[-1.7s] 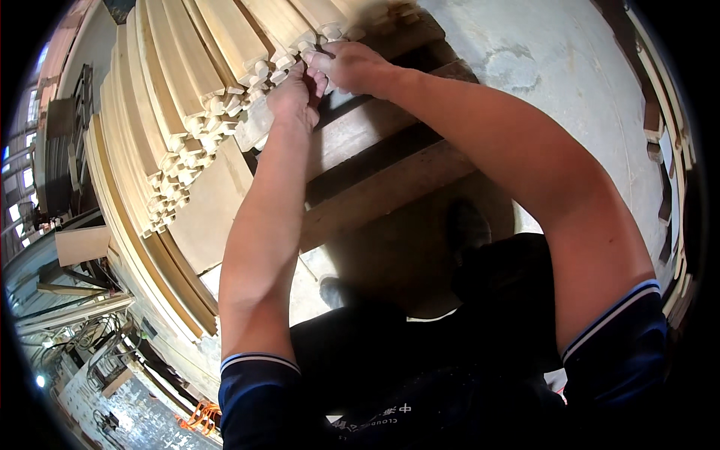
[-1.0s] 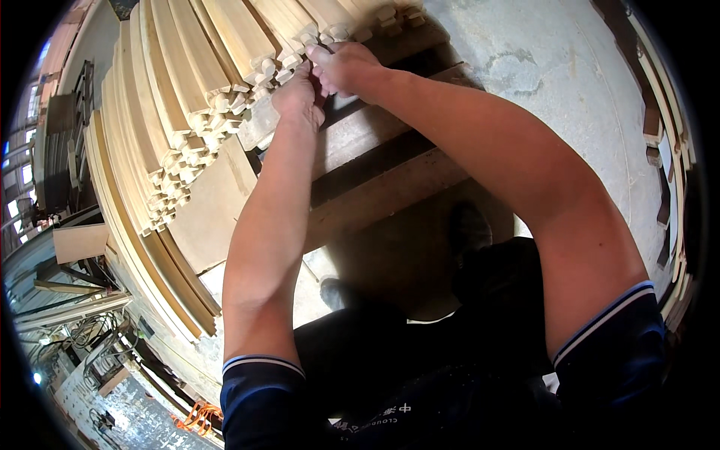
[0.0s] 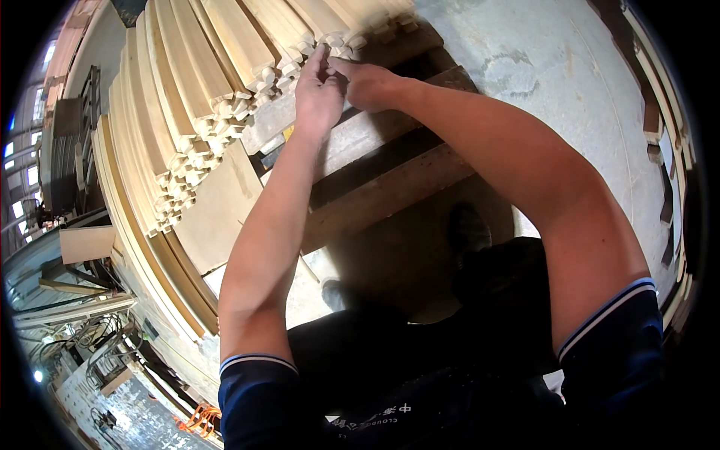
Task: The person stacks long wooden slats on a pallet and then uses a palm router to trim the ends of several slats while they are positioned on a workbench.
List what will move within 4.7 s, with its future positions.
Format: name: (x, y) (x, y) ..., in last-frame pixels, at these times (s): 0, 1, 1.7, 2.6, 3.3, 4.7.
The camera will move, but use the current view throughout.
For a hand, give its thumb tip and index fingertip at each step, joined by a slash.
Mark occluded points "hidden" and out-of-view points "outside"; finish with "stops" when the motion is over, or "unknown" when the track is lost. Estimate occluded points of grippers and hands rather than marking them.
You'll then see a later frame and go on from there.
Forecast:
left hand: (337, 74)/(322, 47) (331, 89)/(322, 51) (341, 96)/(334, 49) (345, 101)/(334, 50) stops
right hand: (353, 91)/(332, 63) (347, 86)/(334, 58) (355, 76)/(350, 76) (359, 71)/(359, 61) (366, 57)/(370, 48) (379, 53)/(397, 32)

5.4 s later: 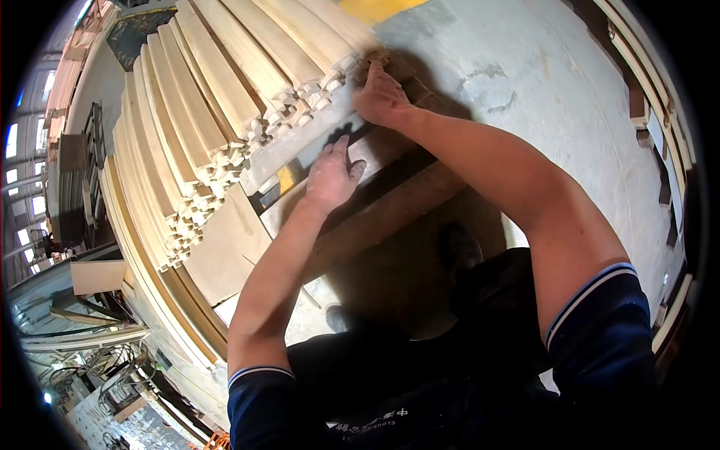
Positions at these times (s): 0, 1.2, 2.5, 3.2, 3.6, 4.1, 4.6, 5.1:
left hand: (361, 164)/(343, 136) (365, 170)/(348, 153) (356, 190)/(337, 148) unknown

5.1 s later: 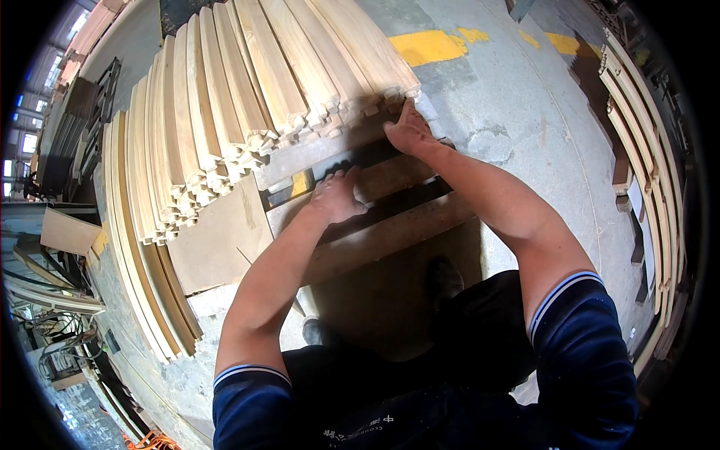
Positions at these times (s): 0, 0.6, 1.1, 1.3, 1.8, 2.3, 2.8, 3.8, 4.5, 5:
left hand: (362, 209)/(354, 166) (363, 209)/(354, 166) (368, 204)/(360, 172) (361, 210)/(356, 175) (293, 275)/(296, 279) (396, 437)/(388, 428) (652, 261)/(641, 253) (671, 160)/(665, 154) (667, 186)/(664, 174) (654, 113)/(652, 114)
right hand: (384, 124)/(409, 104) (386, 124)/(409, 103) (391, 129)/(411, 105) (367, 141)/(381, 125) (417, 283)/(418, 281) outside/(544, 418) (628, 368)/(610, 366) (681, 232)/(670, 240) (648, 255)/(641, 258) (643, 235)/(642, 241)

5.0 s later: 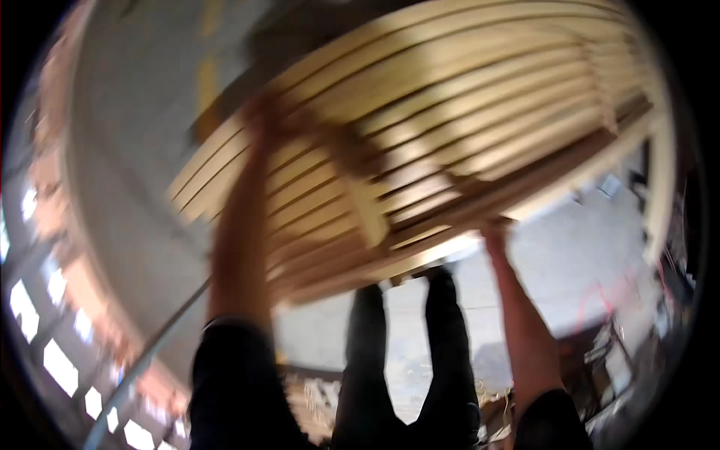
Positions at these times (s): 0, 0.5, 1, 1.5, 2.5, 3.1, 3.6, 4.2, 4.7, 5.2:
bundle of long wooden slats: (377, 62) (398, 96) (379, 125) (373, 175) (409, 188) (490, 213) (525, 239) (570, 273) (589, 344) (571, 409)
long thin wooden slat: (360, 39) (389, 64) (353, 98) (303, 167) (305, 135) (357, 41) stops
left hand: (265, 119)/(267, 112) (286, 190)/(258, 141) (310, 213)/(273, 169) (342, 235)/(298, 193) (386, 221)/(392, 207) (406, 351)/(408, 327) (451, 406)/(451, 377) outside/(467, 426) outside outside
right hand: (456, 225)/(464, 224) (448, 227)/(453, 226) (408, 207)/(422, 209) (445, 143)/(428, 144) (434, 192)/(418, 186) (461, 319)/(439, 309) (522, 335)/(474, 323) (524, 330)/(485, 320) (537, 381)/(507, 383) outside/(515, 437)

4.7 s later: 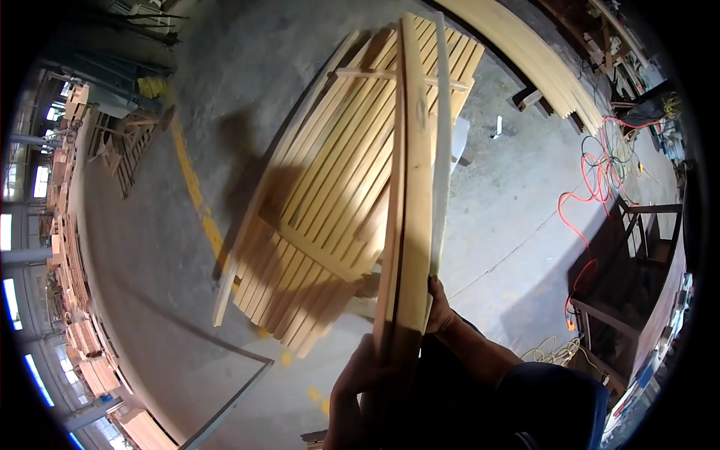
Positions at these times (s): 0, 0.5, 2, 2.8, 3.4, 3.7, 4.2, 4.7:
bundle of long wooden slats: (413, 219) (502, 243) (620, 300) (610, 310) (595, 338) (604, 337) (611, 319) (617, 317)
left hand: (402, 360)/(397, 337) (447, 413)/(445, 380) (621, 349)/(620, 338) (621, 351)/(617, 341) (553, 415)/(550, 398) (557, 416)/(553, 405) (597, 384)/(593, 381) (611, 378)/(607, 376)
right hand: (434, 273)/(396, 278) (520, 355)/(477, 339) (633, 335)/(628, 325) (630, 348)/(620, 350) (586, 391)/(584, 383) (586, 391)/(587, 382) (624, 365)/(618, 362) (640, 364)/(644, 365)

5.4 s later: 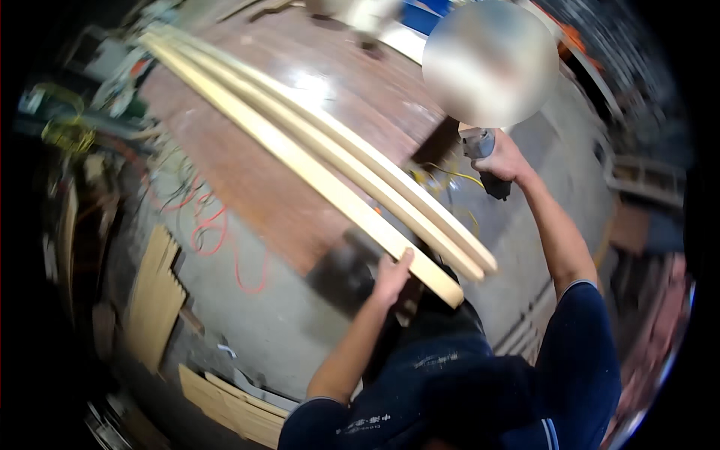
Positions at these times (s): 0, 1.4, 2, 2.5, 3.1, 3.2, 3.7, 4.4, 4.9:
blue palm router: (486, 160) (469, 359) (475, 352) (456, 338) (449, 328) (449, 328) (450, 328) (452, 325) (454, 322)
long pale wooden slat: (304, 166) (374, 213) (372, 211) (339, 209) (338, 206) (338, 207) (341, 207) (345, 212) (345, 214)
left hand: (411, 250)/(412, 257) (421, 389)/(455, 352) (424, 283)/(446, 271) (384, 268)/(401, 260) (403, 270)/(399, 266) (404, 270)/(400, 265) (403, 269)/(401, 265) (401, 272)/(402, 270) (397, 272)/(406, 269)
right hand: (478, 162)/(477, 129) (508, 349)/(503, 325) (467, 341)/(483, 325) (435, 339)/(449, 323) (430, 331)/(440, 314) (430, 332)/(441, 315) (429, 331)/(442, 312) (432, 328)/(445, 310) (436, 326)/(446, 309)

